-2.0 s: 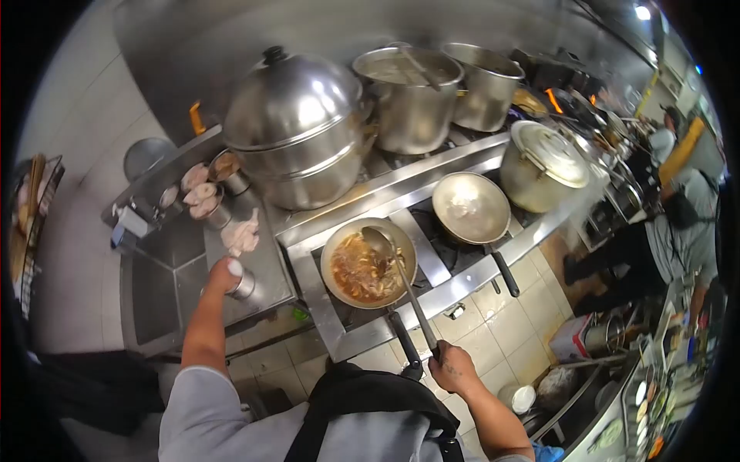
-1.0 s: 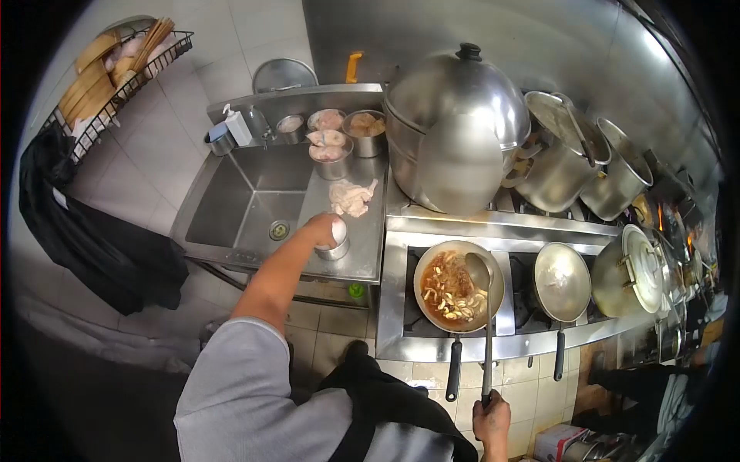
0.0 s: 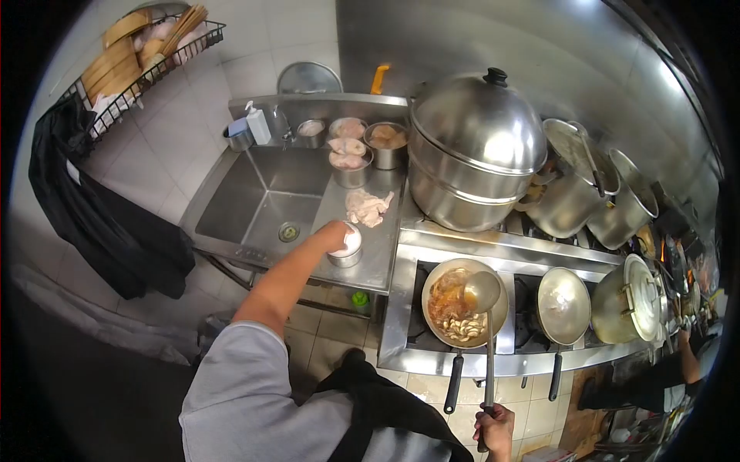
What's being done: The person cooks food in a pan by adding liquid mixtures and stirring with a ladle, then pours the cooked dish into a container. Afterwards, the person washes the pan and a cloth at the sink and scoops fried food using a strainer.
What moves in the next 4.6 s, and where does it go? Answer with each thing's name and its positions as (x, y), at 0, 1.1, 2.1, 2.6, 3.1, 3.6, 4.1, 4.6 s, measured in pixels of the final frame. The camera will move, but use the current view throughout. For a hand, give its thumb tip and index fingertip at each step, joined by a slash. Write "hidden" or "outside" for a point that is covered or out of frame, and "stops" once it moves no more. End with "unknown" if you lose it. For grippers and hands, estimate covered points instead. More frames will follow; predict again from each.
long-handled metal ladle: (490, 344) (491, 340) (507, 361) (505, 360) (504, 359) (499, 347) (504, 362) (505, 361)
steel cup of white slurry: (343, 245) (345, 245) (337, 231) hidden hidden (353, 244) (350, 229) (349, 234)
right hand: (481, 411)/(480, 407) (478, 412)/(478, 408) (482, 416)/(480, 422) unknown

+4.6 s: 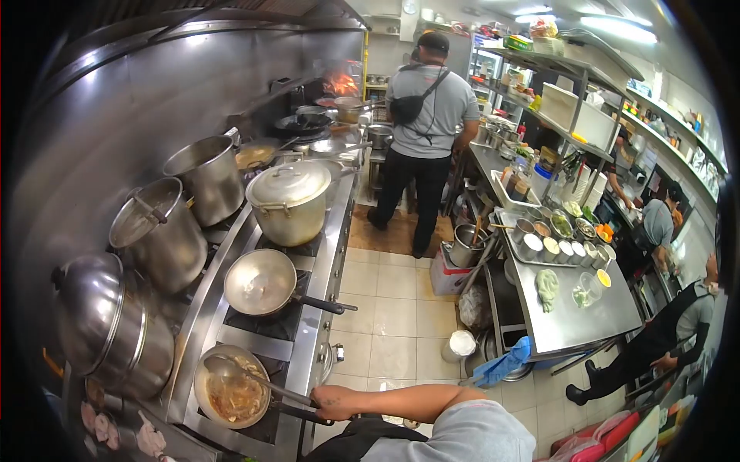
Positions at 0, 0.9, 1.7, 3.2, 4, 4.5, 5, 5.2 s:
long-handled metal ladle: (264, 382) (254, 389) (249, 392) (233, 401) (235, 390) (251, 403) (254, 388) (257, 377)
left hand: outside/(163, 457) outside/(160, 459) outside/(163, 456) outside (144, 434)/(143, 430) outside outside outside
right hand: (321, 407)/(326, 405) (315, 411)/(316, 409) (309, 413)/(311, 411) (295, 416)/(299, 416) (299, 420)/(304, 417) (304, 417)/(303, 417) (311, 402)/(308, 402) (318, 394)/(319, 392)

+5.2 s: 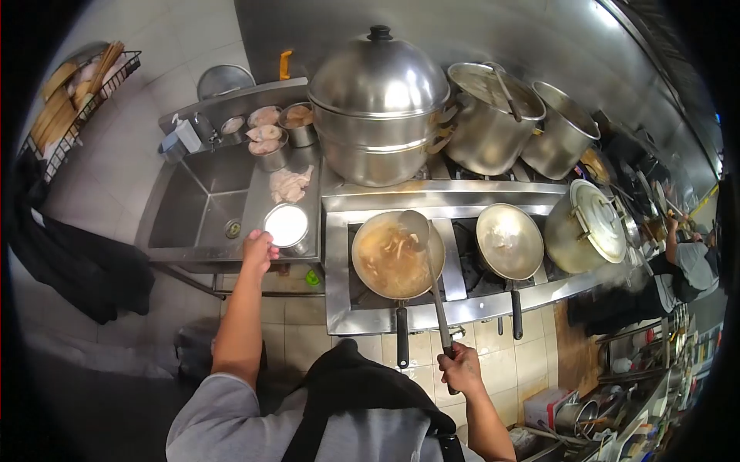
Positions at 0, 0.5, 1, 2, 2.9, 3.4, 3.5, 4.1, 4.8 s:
long-handled metal ladle: (435, 289) (424, 310) (435, 296) (431, 301) (427, 307) (434, 295) (435, 294) (421, 308) (421, 313)
steel cup of white slurry: (287, 228) (344, 224) (371, 220) (382, 216) stops
left hand: (270, 233)/(268, 231) (325, 225)/(322, 222) (351, 219)/(347, 217) (363, 212)/(358, 211) (364, 210)/(358, 209) stops

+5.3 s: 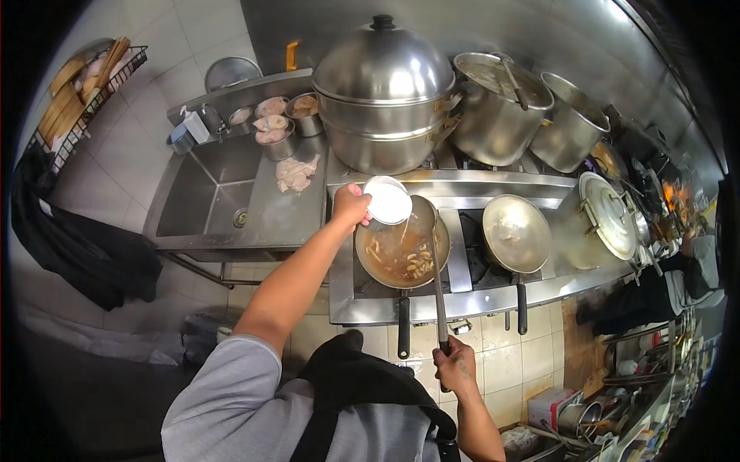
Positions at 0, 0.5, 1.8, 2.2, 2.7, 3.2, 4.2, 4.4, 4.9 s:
long-handled metal ladle: (438, 283) (424, 301) (430, 288) (433, 275) (411, 301) (425, 282) (430, 289) (407, 299) (400, 294)
steel cup of white slurry: (387, 201) (385, 202) (369, 203) (367, 204) (362, 197) (357, 190) (347, 221) (309, 215) (270, 208)
left hand: (368, 194)/(363, 193) (367, 196)/(361, 194) (350, 203)/(344, 203) (347, 200)/(341, 199) (341, 193)/(337, 190) (338, 185)/(333, 182) (322, 223)/(316, 219) (292, 218)/(288, 215) (259, 214)/(255, 215)
right hand: (435, 350)/(436, 350) (442, 349)/(434, 345) (431, 353)/(433, 355) (442, 334)/(449, 331) (421, 350)/(416, 344) (419, 353)/(426, 350) (440, 358)/(448, 356) (429, 369)/(435, 367) (414, 343)/(411, 343)

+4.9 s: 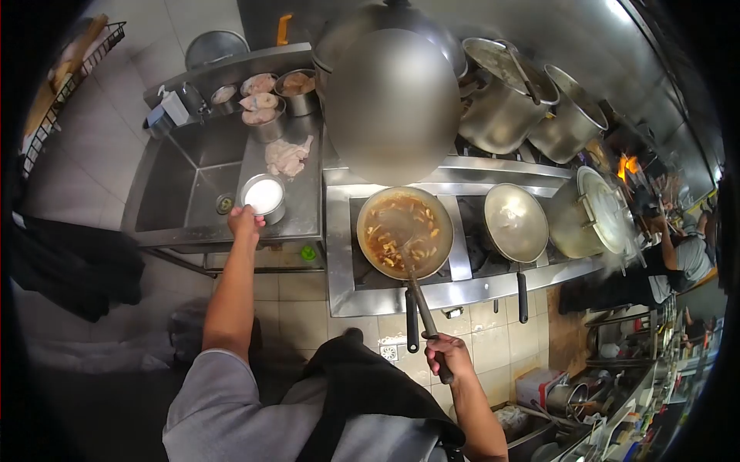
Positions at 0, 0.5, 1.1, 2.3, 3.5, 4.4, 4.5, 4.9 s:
long-handled metal ladle: (416, 291) (436, 269) (420, 301) (424, 289) stops
steel cup of white slurry: (264, 198) (262, 202) (282, 183) (433, 235) (615, 436) (602, 440) stops
left hand: (252, 204)/(248, 205) (250, 209)/(245, 211) (266, 191)/(262, 192) (399, 230)/(392, 217) (619, 427)/(619, 425) (606, 440)/(604, 438) (600, 443)/(597, 441) (577, 460)/(574, 458)
right hand: (432, 341)/(428, 340) (435, 349)/(436, 342) (440, 350)/(430, 343) (466, 359)/(474, 343) outside outside outside outside

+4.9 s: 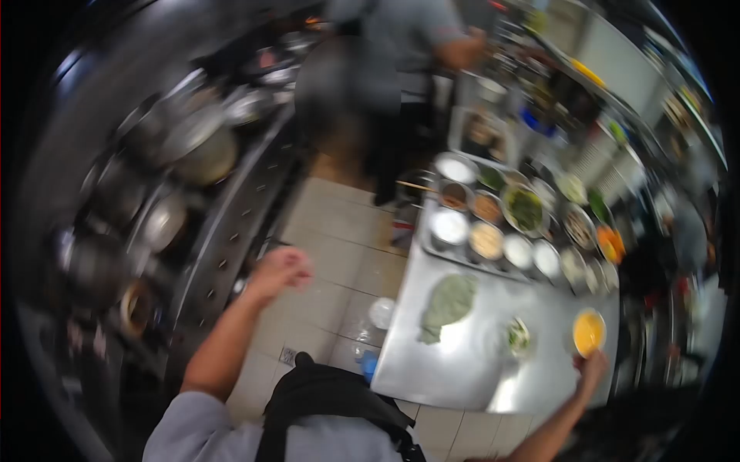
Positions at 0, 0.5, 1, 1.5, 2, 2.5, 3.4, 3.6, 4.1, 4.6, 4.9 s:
long-handled metal ladle: (149, 320) (149, 320) (149, 320) (145, 317) (121, 292) (120, 296) (121, 292) stops
white cup of beaten egg with utensil: (589, 333) (350, 299) (127, 327) (109, 340) (91, 327) (91, 306) (96, 302) (96, 294) (92, 316) (101, 301) (98, 308)
left hand: (308, 260)/(307, 263) (244, 309)/(258, 294) (108, 317)/(121, 320) (96, 343)/(107, 343) (79, 329)/(89, 331) (79, 307)/(88, 309) (83, 301)/(93, 305) (83, 294)/(93, 297) (81, 316)/(90, 319) (87, 301)/(97, 304) (86, 309)/(95, 312)
right hand: (591, 345)/(586, 347) (360, 310)/(364, 308) (128, 317)/(132, 321) (162, 335)/(159, 322) (131, 311)/(134, 308) (128, 322)/(130, 319) (127, 317)/(130, 315) stops

